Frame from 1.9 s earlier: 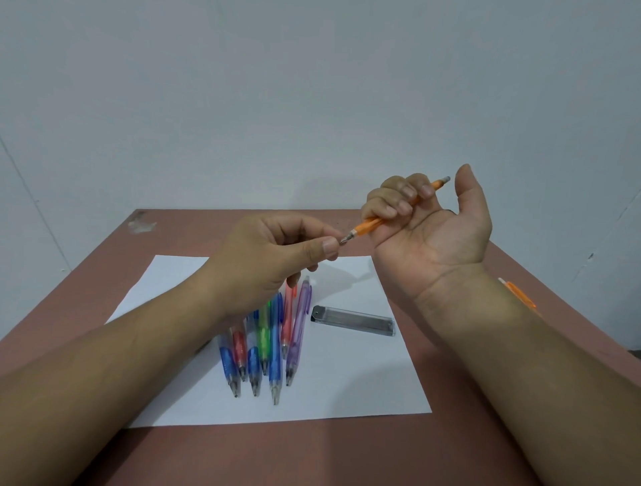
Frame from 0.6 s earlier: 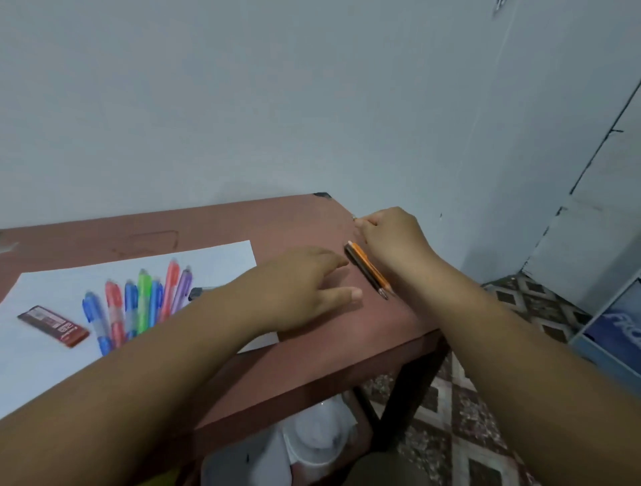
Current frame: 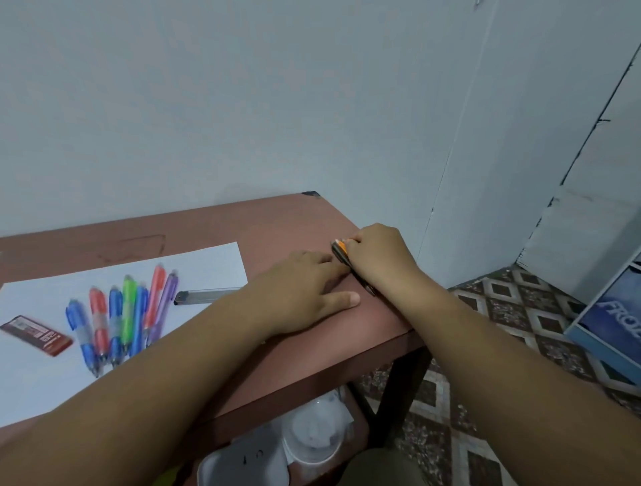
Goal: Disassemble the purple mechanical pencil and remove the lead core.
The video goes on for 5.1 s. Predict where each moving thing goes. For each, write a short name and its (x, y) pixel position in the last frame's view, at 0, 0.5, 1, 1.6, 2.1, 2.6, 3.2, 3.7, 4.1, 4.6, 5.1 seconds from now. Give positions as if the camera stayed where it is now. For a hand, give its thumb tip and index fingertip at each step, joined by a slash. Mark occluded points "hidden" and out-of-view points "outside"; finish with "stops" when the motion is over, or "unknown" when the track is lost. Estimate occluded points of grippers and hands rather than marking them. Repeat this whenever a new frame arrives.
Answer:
purple mechanical pencil: (163, 310) (163, 310) (163, 310) (148, 267) (107, 237) (108, 250) (109, 253) (110, 253) (120, 240) (146, 250) (124, 256)
small clear pencil end cap: hidden hidden hidden hidden (163, 225) (201, 251) stops
left hand: (356, 294)/(356, 262) (260, 275)/(265, 249) (115, 280)/(127, 275) (118, 237)/(137, 242) (118, 239)/(133, 236) (124, 250)/(135, 239) (124, 250)/(137, 238) (127, 252)/(139, 239) (123, 245)/(126, 223) (131, 249)/(135, 239) (131, 252)/(135, 244)
right hand: (352, 240)/(358, 258) (307, 228)/(298, 228) (188, 267)/(165, 269) (187, 239)/(174, 246) (174, 227)/(167, 219) (209, 247)/(199, 245) (207, 250)/(195, 248) (174, 246)/(172, 245) (193, 228)/(191, 227) (216, 239)/(214, 244) (184, 283)/(191, 267)

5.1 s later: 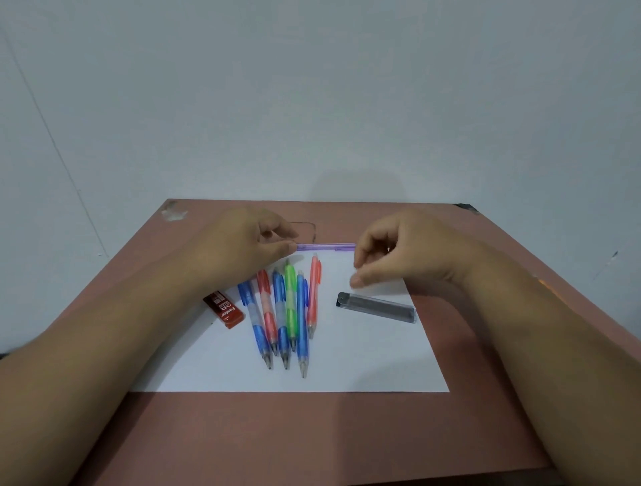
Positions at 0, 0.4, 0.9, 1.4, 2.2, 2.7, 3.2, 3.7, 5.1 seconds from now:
clear lead refill case with black cap: (376, 307) (367, 290) (348, 261) (339, 255) (347, 217) (382, 196) (345, 215) (343, 224) (348, 216)
left hand: (299, 238)/(300, 230) (310, 236)/(311, 232) (320, 242)/(329, 233) (307, 222)/(320, 231) (303, 213)/(317, 215) (286, 183)/(315, 211) (281, 178)/(333, 234) (287, 180)/(329, 238) (285, 179)/(326, 242)
right hand: (350, 285)/(358, 269) (347, 294)/(350, 283) (331, 257)/(337, 246) (332, 261)/(325, 244) (340, 224)/(329, 204) (372, 188)/(374, 186) (352, 222)/(322, 207) (356, 223)/(321, 202) (352, 221)/(328, 162)

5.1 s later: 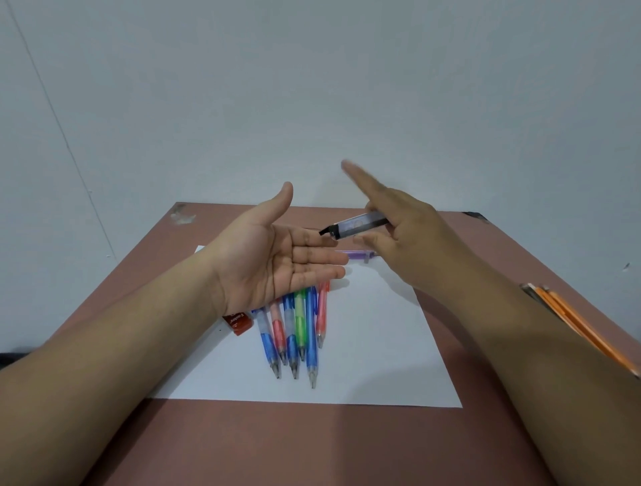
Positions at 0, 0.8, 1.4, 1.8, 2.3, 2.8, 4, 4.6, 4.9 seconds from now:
left hand: (297, 185)/(336, 249) (294, 184)/(335, 249) (295, 184)/(335, 249) (295, 185)/(336, 250) (295, 185)/(335, 249) (294, 185)/(335, 249) (294, 181)/(335, 250) (292, 183)/(335, 250) (306, 211)/(333, 245)
right hand: (362, 228)/(340, 169) (358, 232)/(333, 179) (363, 230)/(334, 187) (364, 228)/(337, 176) (365, 232)/(330, 197) (368, 220)/(322, 209) (366, 222)/(317, 183) (369, 222)/(321, 202) (369, 220)/(334, 202)

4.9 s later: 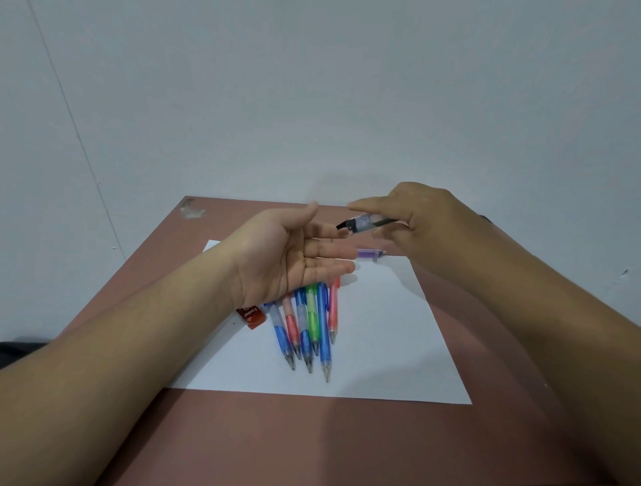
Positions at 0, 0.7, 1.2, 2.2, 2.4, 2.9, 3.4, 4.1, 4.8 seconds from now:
clear lead refill case with black cap: (371, 220) (368, 225) (391, 226) (386, 248) (383, 253) (383, 259) (383, 276) (393, 319) (393, 319)
thin pencil lead: hidden hidden (334, 231) (321, 226) (321, 226) (320, 225) (322, 225) (355, 245) (380, 225)
left hand: (320, 209)/(345, 243) (340, 242)/(342, 247) (329, 237)/(331, 243) (307, 217)/(309, 224) (306, 217)/(309, 222) (305, 219)/(308, 223) (308, 220)/(311, 226) (339, 237)/(331, 245) (338, 236)/(341, 233)
right hand: (381, 220)/(347, 201) (375, 231)/(350, 204) (391, 233)/(372, 211) (381, 247)/(382, 205) (379, 252)/(378, 212) (377, 257)/(377, 221) (367, 278)/(371, 242) (371, 254)/(372, 249) (393, 238)/(390, 243)

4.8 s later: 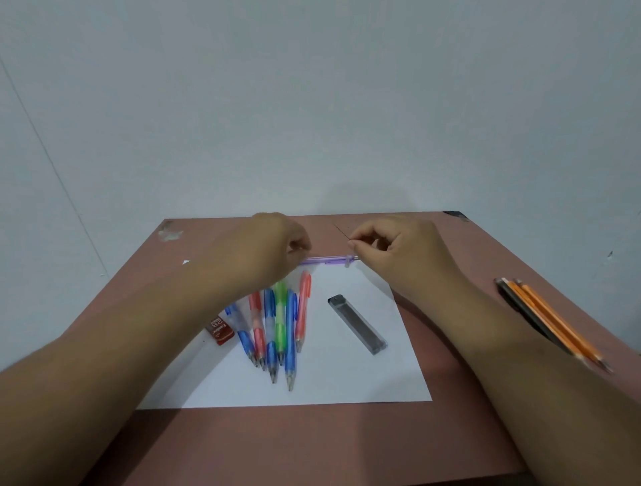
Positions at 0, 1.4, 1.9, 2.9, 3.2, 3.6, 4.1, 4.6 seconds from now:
purple mechanical pencil: (322, 260) (302, 244) (304, 243) (309, 248) (308, 249) (311, 247) (301, 233) (297, 234)
small clear pencil end cap: (348, 264) (348, 264) (348, 264) (348, 264) (348, 264) (348, 264) (348, 264) (344, 242)
thin pencil lead: (343, 233) (334, 238) (350, 219) (346, 222) (339, 222) (329, 225) hidden hidden
left hand: (306, 246)/(311, 242) (302, 249)/(314, 241) (301, 252)/(312, 239) (308, 255)/(318, 243) (308, 255)/(317, 244) (306, 258)/(318, 245) (300, 250)/(304, 239) (292, 242)/(293, 231)
right hand: (357, 244)/(353, 249) (333, 237)/(330, 229) (330, 240)/(327, 225) (336, 237)/(334, 232) (333, 237)/(330, 231) (336, 237)/(330, 229) (351, 254)/(335, 240) (350, 243)/(339, 238)

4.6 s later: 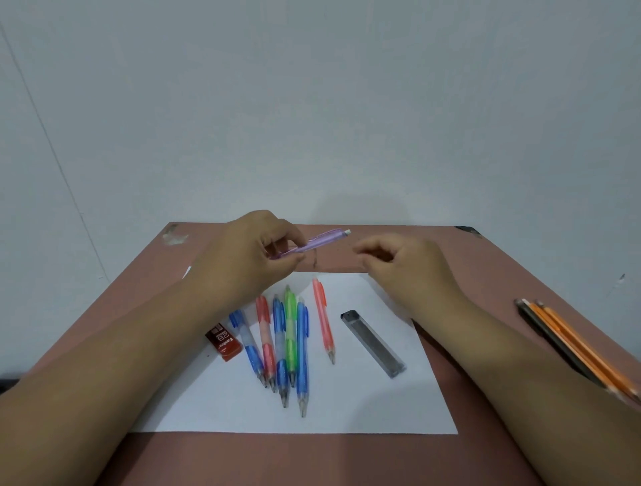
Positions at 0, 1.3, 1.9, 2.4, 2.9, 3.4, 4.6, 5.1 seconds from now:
purple mechanical pencil: (311, 245) (352, 237) (380, 200) (391, 216) (397, 217) stops
left hand: (305, 253)/(306, 242) (342, 248)/(348, 249) (282, 185)/(355, 253) (288, 191)/(365, 255) (290, 196)/(367, 255) (289, 196)/(367, 256) (285, 195)/(368, 254) (315, 219)/(365, 253)
right hand: (365, 256)/(354, 251) (383, 210)/(368, 213) (402, 152)/(400, 164) (426, 170)/(428, 183) (434, 180)/(436, 185) (434, 178)/(433, 187) (440, 177)/(439, 186) (438, 185)/(441, 192)

